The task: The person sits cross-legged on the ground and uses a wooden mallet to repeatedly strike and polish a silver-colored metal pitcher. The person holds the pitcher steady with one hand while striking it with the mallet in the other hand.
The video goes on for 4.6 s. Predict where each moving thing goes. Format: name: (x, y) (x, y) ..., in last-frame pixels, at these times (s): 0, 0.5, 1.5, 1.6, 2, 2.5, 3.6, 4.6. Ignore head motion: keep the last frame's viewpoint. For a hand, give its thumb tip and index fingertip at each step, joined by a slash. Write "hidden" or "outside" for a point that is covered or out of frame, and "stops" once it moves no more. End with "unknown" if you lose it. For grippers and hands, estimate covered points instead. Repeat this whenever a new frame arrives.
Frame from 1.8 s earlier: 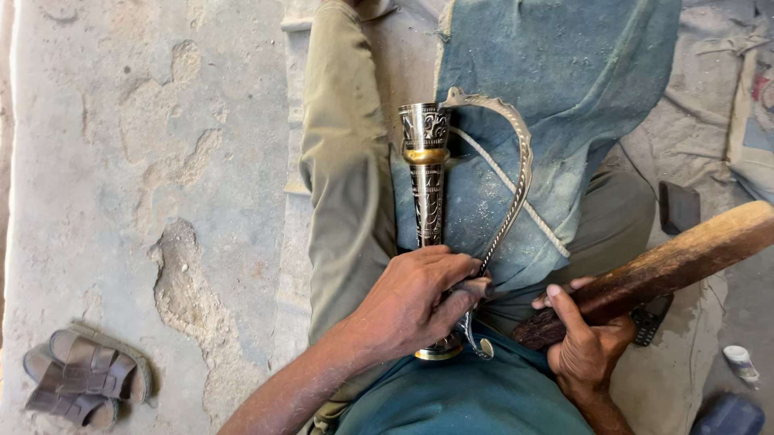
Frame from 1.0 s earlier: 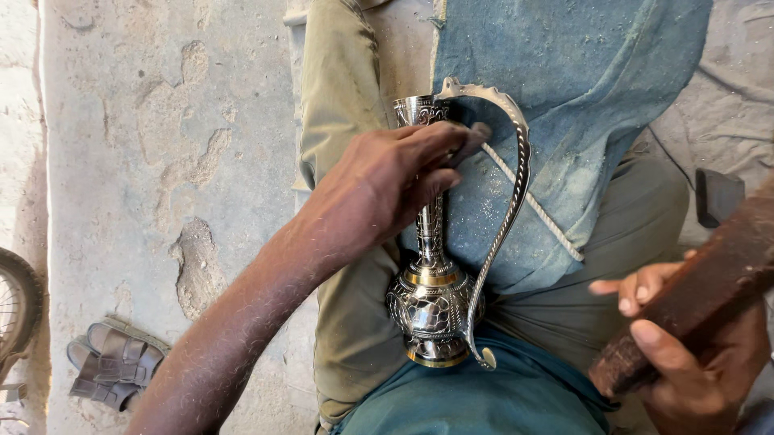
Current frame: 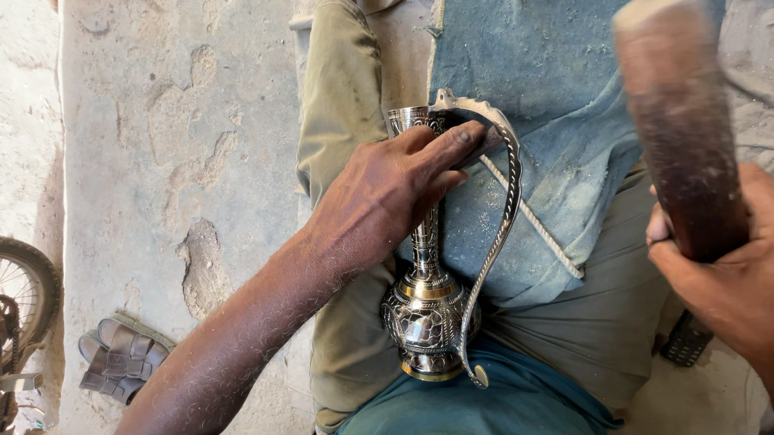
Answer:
wooden mallet stick: (683, 139) (747, 162) (659, 155) (613, 183) (613, 190) (649, 182) (684, 198) (618, 184)
small metal chisel: (478, 147) (474, 150) (479, 154) (482, 153) (482, 156) (477, 165) (496, 170) (497, 143)
left hand: (463, 177)/(483, 123) (465, 175)/(482, 121) (463, 177)/(492, 121) (465, 178)/(492, 120) (464, 178)/(495, 131) (462, 182)/(496, 135) (473, 181)/(512, 143) (468, 141)/(502, 123)
right hand: (652, 238)/(667, 205) (644, 221)/(676, 175) (633, 228)/(656, 201) (645, 251)/(654, 216) (638, 257)/(650, 222) (622, 253)/(641, 226) (612, 265)/(641, 233) (630, 263)/(642, 213)

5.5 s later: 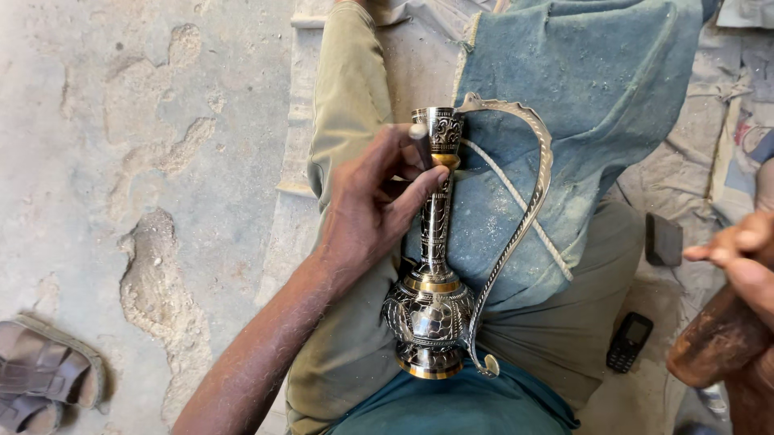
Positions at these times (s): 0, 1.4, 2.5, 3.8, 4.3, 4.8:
engraved silver metal pitcher: (433, 263) (416, 267) (412, 265) (407, 265) (410, 267) (415, 269)
wooden mallet stick: (732, 324) (669, 104) (657, 48) (661, 112) outside (663, 133)
small metal chisel: (423, 149) (434, 145) (407, 137) (408, 146) (433, 138) (449, 145)
left hand: (438, 175)/(425, 140) (438, 179)/(423, 127) (423, 169)/(400, 118) (420, 172)/(404, 121) (437, 173)/(433, 116) (448, 176)/(454, 124)
right hand: (718, 260)/(727, 255) (710, 202)/(729, 185) (705, 168)/(733, 145) (711, 202)/(750, 181) (681, 258)/(726, 243) (641, 256)/(673, 199)

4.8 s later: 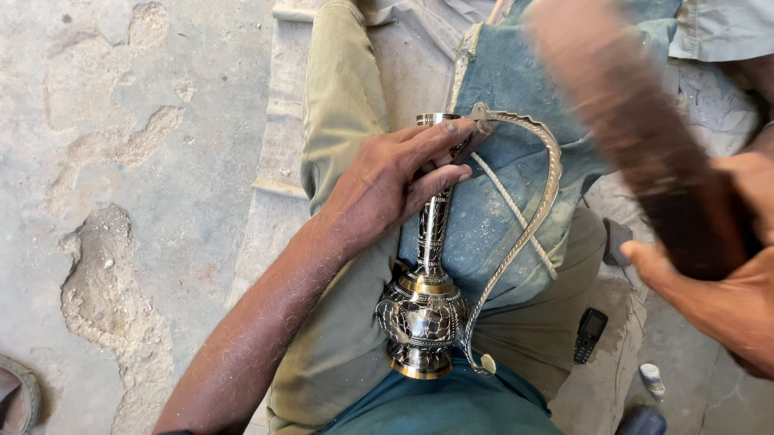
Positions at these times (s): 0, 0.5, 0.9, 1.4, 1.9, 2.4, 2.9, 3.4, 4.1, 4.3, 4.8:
engraved silver metal pitcher: (429, 266) (432, 266) (434, 268) (437, 265) (438, 269) (438, 268) (439, 265) (439, 263) (437, 263) (443, 258) (439, 268)
wooden mallet stick: (647, 145) (628, 173) (631, 167) (597, 221) (593, 228) (594, 226) (594, 232) (630, 219) (592, 208) (720, 310) (660, 285)
small metal chisel: (469, 143) (473, 144) (474, 152) (477, 159) (479, 166) (486, 165) (488, 166) (490, 164) (485, 150) (454, 142) (459, 218)
left hand: (466, 173)/(475, 122) (467, 177)/(482, 129) (469, 182)/(482, 136) (472, 182)/(494, 139) (472, 188)/(492, 144) (471, 187)/(496, 142) (478, 184)/(503, 140) (482, 182)/(506, 142) (482, 172)/(497, 125) (458, 190)/(455, 134) (456, 240)/(467, 202)
right hand: (625, 253)/(654, 204) (617, 272)/(644, 228) (593, 279)/(622, 248) (603, 294)/(624, 256) (603, 295)/(640, 262) (601, 312)/(629, 269) (611, 321)/(638, 281) (618, 308)/(658, 276) (602, 302)/(628, 255) (632, 289)/(674, 261) (601, 333)/(627, 284)

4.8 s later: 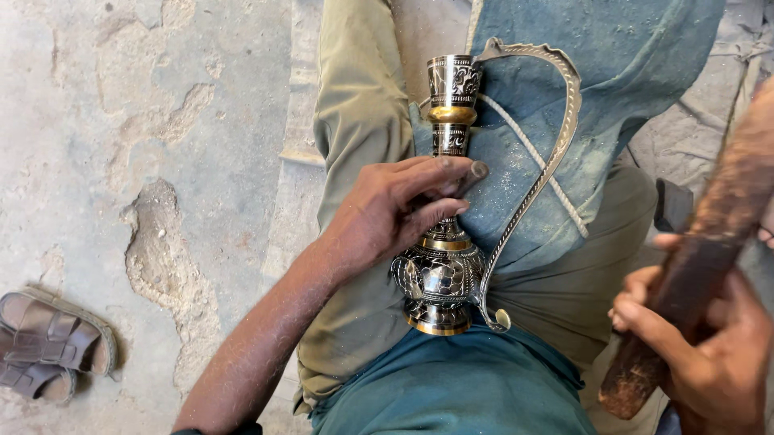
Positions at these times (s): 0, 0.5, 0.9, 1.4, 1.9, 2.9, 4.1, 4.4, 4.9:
wooden mallet stick: (704, 254) (664, 219) (667, 209) (721, 178) (680, 212) (689, 210) (646, 188) (598, 223) (577, 195)
small metal chisel: (467, 181) (468, 185) (474, 190) (477, 186) (474, 187) (465, 201) (453, 185) (446, 188) (459, 180)
left hand: (464, 205)/(476, 163) (460, 211)/(476, 166) (462, 212)/(480, 166) (465, 209)/(483, 162) (465, 209)/(479, 164) (457, 219)/(467, 182) (452, 207)/(453, 167) (453, 205)/(453, 162) (460, 206)/(463, 164)
right hand: (631, 306)/(665, 254) (690, 293)/(719, 235) (707, 272)/(703, 241) (714, 272)/(729, 227) (718, 272)/(730, 233) (710, 260)/(720, 232) (652, 293)/(672, 279) (643, 290)/(658, 251) (614, 277)/(630, 230)

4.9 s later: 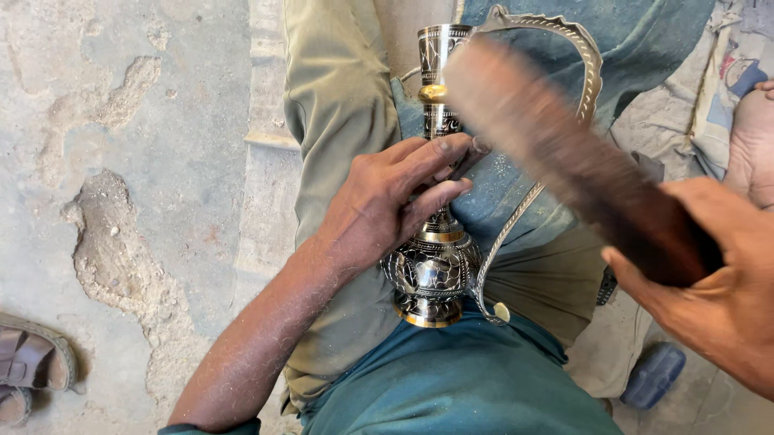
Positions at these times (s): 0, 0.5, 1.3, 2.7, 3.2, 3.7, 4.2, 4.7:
wooden mallet stick: (587, 172) (671, 146) (558, 180) (721, 266) (570, 157) (550, 174) (651, 178) (637, 174)
small metal chisel: (466, 160) (474, 160) (471, 176) (480, 153) (484, 162) (470, 169) (490, 159) (493, 161)
left hand: (467, 189)/(470, 141) (468, 192)/(478, 145) (470, 199)/(481, 153) (477, 186)/(485, 143) (478, 188)/(492, 143) (474, 187)/(483, 145) (484, 185)/(494, 142) (480, 189)/(492, 147)
right hand: (623, 257)/(643, 209) (610, 248)/(644, 197) (598, 262)/(609, 219) (644, 258)/(665, 237) (590, 259)/(624, 204) (595, 273)/(616, 222) (612, 298)/(640, 283) (600, 282)/(637, 233)

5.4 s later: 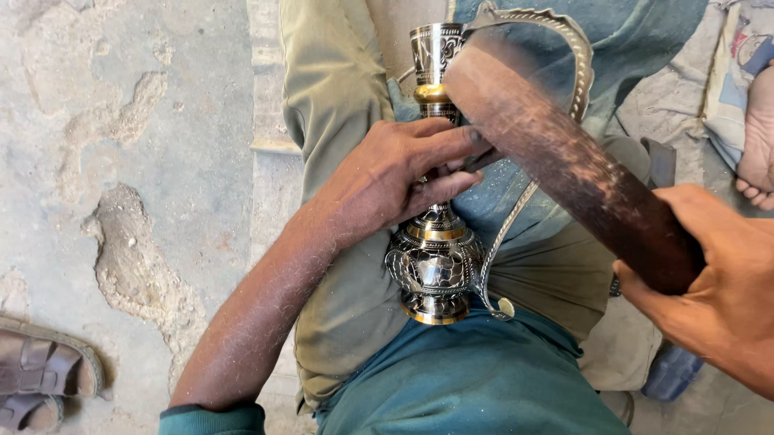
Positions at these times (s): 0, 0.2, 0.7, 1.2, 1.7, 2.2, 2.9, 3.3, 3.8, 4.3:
engraved silver metal pitcher: (435, 216) (436, 221) (439, 202) (453, 194) (445, 217) (418, 229) (427, 253) (428, 260) (435, 255) (434, 256)
wooden mallet stick: (580, 175) (731, 172) (561, 207) (659, 196) (591, 243) (524, 255) (688, 261) (669, 188) (599, 215) (609, 204)
small metal chisel: (484, 160) (489, 161) (346, 211) (335, 222) (325, 232) (290, 222) (454, 194) (474, 206) (486, 204) (487, 207)
left hand: (478, 185)/(493, 135) (474, 189)/(492, 145) (371, 221)/(358, 195) (393, 211)/(382, 190) (361, 225)/(348, 202) (307, 240)/(296, 212) (454, 227)/(459, 185) (463, 227)/(478, 186) (468, 230)/(487, 184) (471, 233)/(491, 188)
right hand: (620, 269)/(632, 227) (592, 270)/(626, 226) (496, 299)/(515, 280) (542, 261)/(567, 229) (519, 288)/(534, 276) (497, 302)/(517, 283) (612, 290)/(643, 262) (619, 273)/(629, 245) (645, 269)/(642, 229) (626, 260)/(639, 225)

